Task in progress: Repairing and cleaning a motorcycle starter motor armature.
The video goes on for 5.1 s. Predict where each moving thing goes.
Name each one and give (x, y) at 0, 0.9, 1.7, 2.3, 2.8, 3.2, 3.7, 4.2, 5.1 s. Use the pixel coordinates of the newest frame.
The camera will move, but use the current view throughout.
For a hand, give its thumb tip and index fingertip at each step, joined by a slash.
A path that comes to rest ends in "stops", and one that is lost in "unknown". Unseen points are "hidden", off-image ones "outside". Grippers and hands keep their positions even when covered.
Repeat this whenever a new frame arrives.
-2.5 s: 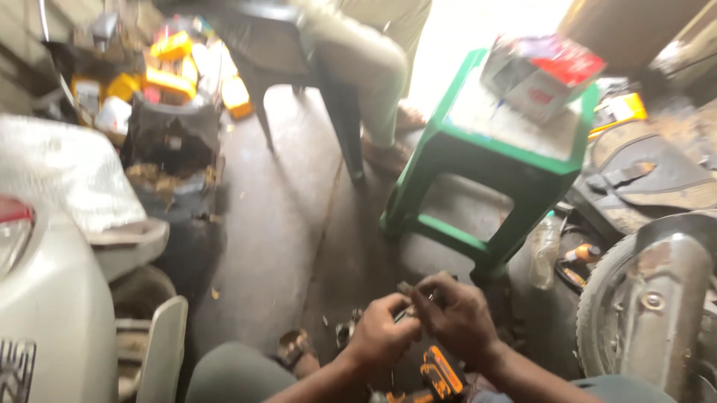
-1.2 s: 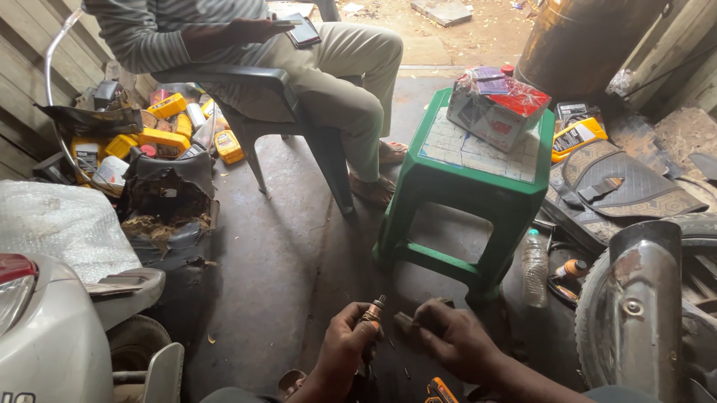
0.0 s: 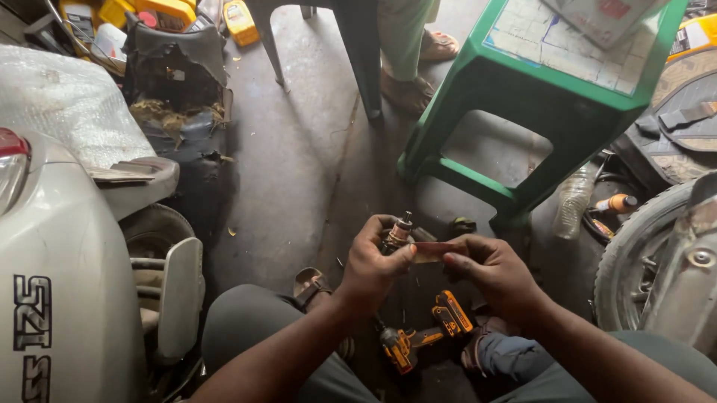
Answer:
starter motor armature: (393, 241) (414, 265) (415, 270) (419, 273) (426, 282) (423, 278) (415, 271) (406, 244) (412, 262)
small piece of reddish sandpaper: (435, 252) (439, 249) (434, 256) (434, 255) (432, 253) (432, 254) (430, 254) (455, 223) (418, 237)
left hand: (412, 246)/(406, 228) (426, 274)/(435, 261) (426, 277)/(432, 275) (430, 283)/(429, 268) (434, 291)/(438, 273) (430, 286)/(434, 276) (424, 279)/(429, 270) (410, 245)/(415, 233) (419, 268)/(422, 254)
right hand: (447, 258)/(432, 251) (445, 257)/(444, 255) (440, 264)/(438, 253) (442, 263)/(439, 253) (428, 252)/(433, 247) (431, 256)/(434, 251) (437, 258)/(435, 253) (459, 237)/(456, 227) (426, 241)/(425, 233)

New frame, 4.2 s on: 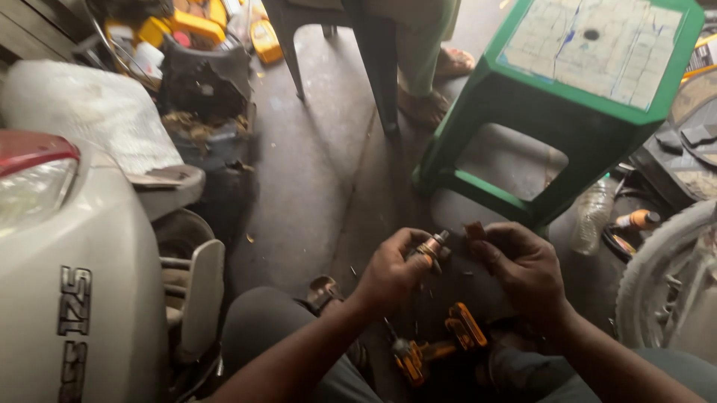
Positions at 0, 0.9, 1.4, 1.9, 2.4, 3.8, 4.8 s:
starter motor armature: (426, 253) (431, 271) (428, 272) (421, 250) (436, 273) (430, 267) (425, 256)
small piece of reddish sandpaper: (475, 233) (438, 246) (438, 252) (460, 236) (443, 245) (441, 253) (441, 245)
left hand: (429, 254)/(434, 243) (439, 277)/(441, 263) (440, 277)/(436, 264) (423, 251)/(430, 241) (445, 286)/(447, 262) (442, 280)/(444, 264) (436, 264)/(434, 254)
right hand: (479, 247)/(476, 237) (445, 251)/(445, 242) (449, 258)/(446, 247) (465, 247)/(466, 241) (448, 248)/(449, 242) (448, 261)/(449, 249) (445, 249)/(446, 241)

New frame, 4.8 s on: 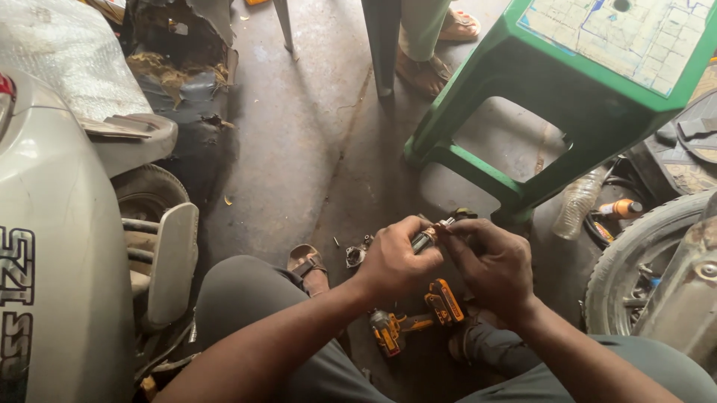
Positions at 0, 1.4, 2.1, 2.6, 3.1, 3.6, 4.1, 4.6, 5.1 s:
starter motor armature: (423, 240) (429, 256) (427, 240) (427, 248) (425, 248) (423, 236) (440, 260) (428, 253) (434, 263)
small piece of reddish sandpaper: (443, 229) (442, 236) (482, 208) (445, 225) (444, 233) (471, 225) (450, 228) (444, 240) (437, 237)
left hand: (437, 250)/(433, 238) (444, 267)/(440, 249) (437, 250)/(439, 234) (441, 257)/(441, 237) (439, 253)/(445, 246) (415, 227)/(440, 228) (448, 261)/(456, 267) (438, 258)/(444, 246) (445, 266)/(440, 260)
right hand: (448, 234)/(448, 225) (451, 242)/(454, 233) (483, 214)/(485, 212) (450, 229)/(456, 221) (447, 239)/(457, 230) (475, 227)/(483, 222) (453, 229)/(461, 221) (450, 247)/(456, 239) (448, 243)/(452, 239)

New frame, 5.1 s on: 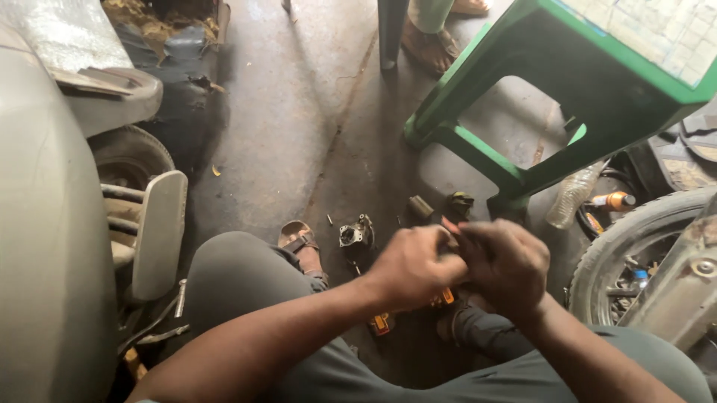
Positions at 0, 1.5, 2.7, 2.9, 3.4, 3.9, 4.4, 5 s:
starter motor armature: (446, 253) (430, 234) (444, 248) (446, 254) (440, 251) (433, 248) (442, 255) (440, 252)
small piece of reddish sandpaper: (450, 226) (488, 220) (471, 229) (458, 226) (456, 234) (446, 235) (448, 228) (450, 229)
left hand: (459, 258)/(452, 251) (415, 221)/(452, 220) (444, 237)/(459, 241) (453, 252)/(454, 249) (451, 245)/(450, 247) (442, 242)/(442, 249) (453, 258)/(446, 254) (450, 250)/(451, 249)
right hand: (461, 233)/(467, 229) (489, 228)/(500, 220) (475, 236)/(480, 227) (466, 230)/(474, 224) (465, 241)/(472, 233) (455, 244)/(464, 233) (457, 235)/(463, 226) (460, 238)/(467, 228)

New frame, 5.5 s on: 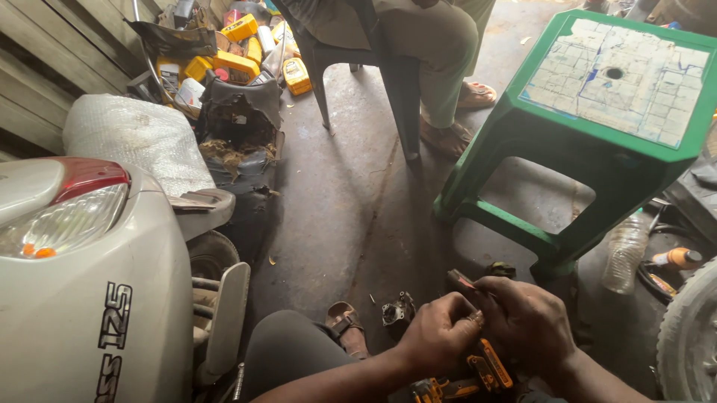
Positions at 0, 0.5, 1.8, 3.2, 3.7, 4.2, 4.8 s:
starter motor armature: (470, 321) (449, 288) (457, 299) (457, 293) (445, 295) (437, 290) (458, 302)
small piece of reddish sandpaper: (467, 285) (518, 265) (472, 291) (507, 260) (512, 264) (508, 272) (469, 278)
left hand: (477, 318)/(471, 320) (456, 291)/(461, 291) (467, 302)/(476, 298) (466, 307)/(470, 298) (443, 280)/(468, 295) (423, 273)/(455, 279) (468, 306)/(476, 309)
right hand: (474, 293)/(481, 285) (520, 273)/(528, 267) (476, 295)/(484, 288) (506, 261)/(516, 259) (514, 269)/(521, 269) (509, 276)/(517, 273) (476, 283)/(483, 276)

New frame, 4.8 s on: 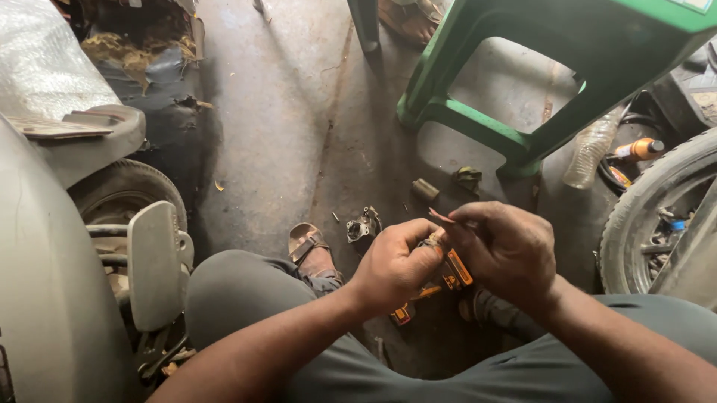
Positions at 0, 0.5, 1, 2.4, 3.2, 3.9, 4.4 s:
starter motor armature: (428, 245) (439, 260) (442, 255) (443, 247) (443, 250) (442, 250) (435, 257)
small piece of reddish sandpaper: (441, 217) (439, 215) (444, 210) (459, 205) (456, 208) (454, 211) (447, 230)
left hand: (440, 250)/(449, 250) (452, 267)/(451, 254) (455, 267)/(446, 251) (452, 242)/(463, 242) (447, 242)/(462, 247) (443, 242)/(457, 240) (437, 241)/(455, 248)
right hand: (450, 223)/(458, 215) (449, 221)/(455, 215) (454, 216)/(460, 208) (466, 212)/(473, 204) (466, 219)/(472, 209) (461, 219)/(469, 213) (455, 233)/(465, 229)

